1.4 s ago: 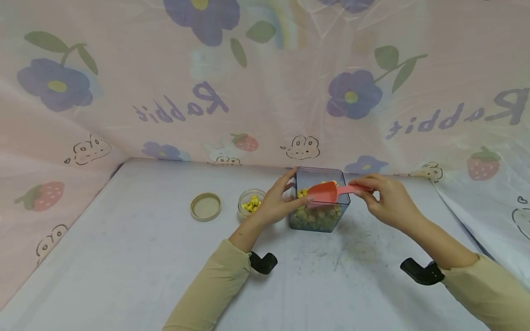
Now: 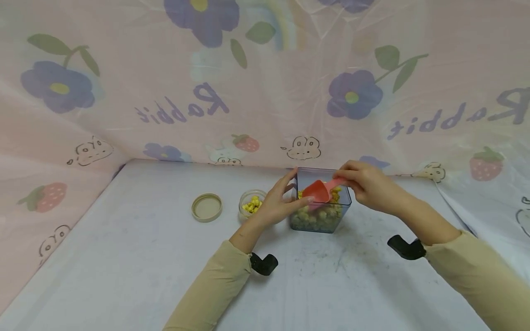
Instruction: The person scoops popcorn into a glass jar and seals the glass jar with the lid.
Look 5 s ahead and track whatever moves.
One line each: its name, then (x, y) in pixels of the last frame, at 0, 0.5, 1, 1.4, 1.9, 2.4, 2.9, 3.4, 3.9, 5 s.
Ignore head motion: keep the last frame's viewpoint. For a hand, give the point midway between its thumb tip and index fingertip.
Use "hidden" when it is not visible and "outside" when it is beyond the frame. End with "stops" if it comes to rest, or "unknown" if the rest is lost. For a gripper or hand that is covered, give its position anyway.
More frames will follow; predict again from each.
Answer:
pink plastic scoop: (325, 189) (326, 191) (323, 195) (321, 194) (326, 191) (329, 189) (330, 188) (329, 184) (320, 185) (290, 196)
right hand: (341, 181) (344, 184) (342, 189) (341, 189) (349, 187) (353, 187) (356, 187) (355, 187) (349, 189) (318, 203)

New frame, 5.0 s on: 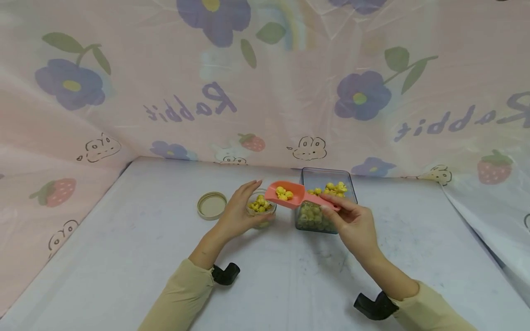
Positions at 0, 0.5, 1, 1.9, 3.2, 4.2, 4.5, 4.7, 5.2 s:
pink plastic scoop: (296, 196) (289, 204) (289, 206) (285, 201) (292, 209) (302, 195) (309, 191) (316, 188) (335, 185)
left hand: (270, 199) (263, 203) (263, 205) (263, 205) (263, 205) (271, 199) (279, 194) (286, 192) (300, 188)
right hand: (325, 203) (315, 212) (313, 213) (305, 203) (313, 222) (329, 210) (337, 207) (344, 205) (362, 203)

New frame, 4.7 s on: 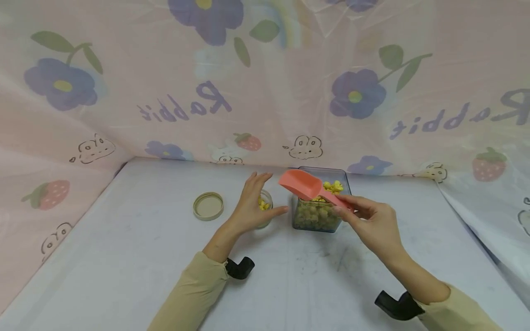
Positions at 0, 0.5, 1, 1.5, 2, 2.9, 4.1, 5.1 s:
pink plastic scoop: (312, 188) (330, 184) (341, 188) (342, 188) (342, 192) (336, 190) (326, 192) (331, 189)
left hand: (282, 191) (296, 188) (306, 184) (311, 181) stops
right hand: (340, 205) (358, 202) (371, 201) (372, 195) (368, 193) (354, 188) (348, 191) (358, 193)

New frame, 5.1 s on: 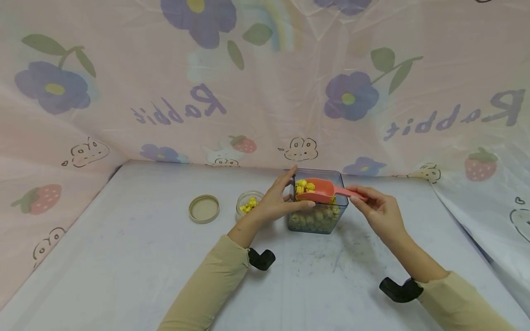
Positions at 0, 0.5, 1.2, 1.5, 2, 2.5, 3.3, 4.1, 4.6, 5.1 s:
pink plastic scoop: (326, 190) (327, 189) (329, 187) (325, 187) (313, 190) (296, 197) (281, 207) (278, 209) (276, 207) (276, 204)
right hand: (353, 194) (354, 194) (356, 193) (354, 193) (344, 198) (327, 206) (307, 217) (302, 219) (298, 215) (297, 209)

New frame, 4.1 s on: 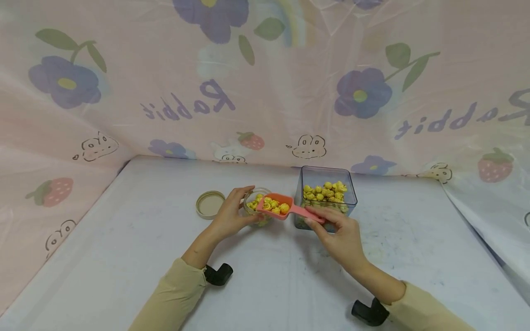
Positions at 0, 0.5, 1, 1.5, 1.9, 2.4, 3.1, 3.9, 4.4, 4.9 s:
pink plastic scoop: (286, 207) (284, 204) (284, 201) (288, 196) (292, 191) (296, 187) (305, 180) (326, 178) (336, 182) (335, 191)
right hand: (310, 217) (307, 213) (306, 207) (307, 199) (313, 195) (321, 192) (333, 189) (353, 190) (364, 194) (362, 199)

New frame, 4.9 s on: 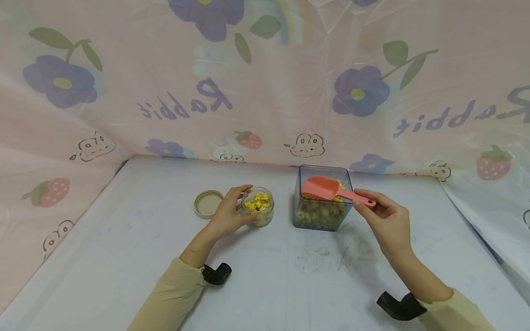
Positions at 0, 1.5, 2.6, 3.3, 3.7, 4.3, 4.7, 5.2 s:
right hand: (360, 198) (347, 195) (361, 190) (334, 205) (315, 213) (294, 213) (283, 212) (272, 207)

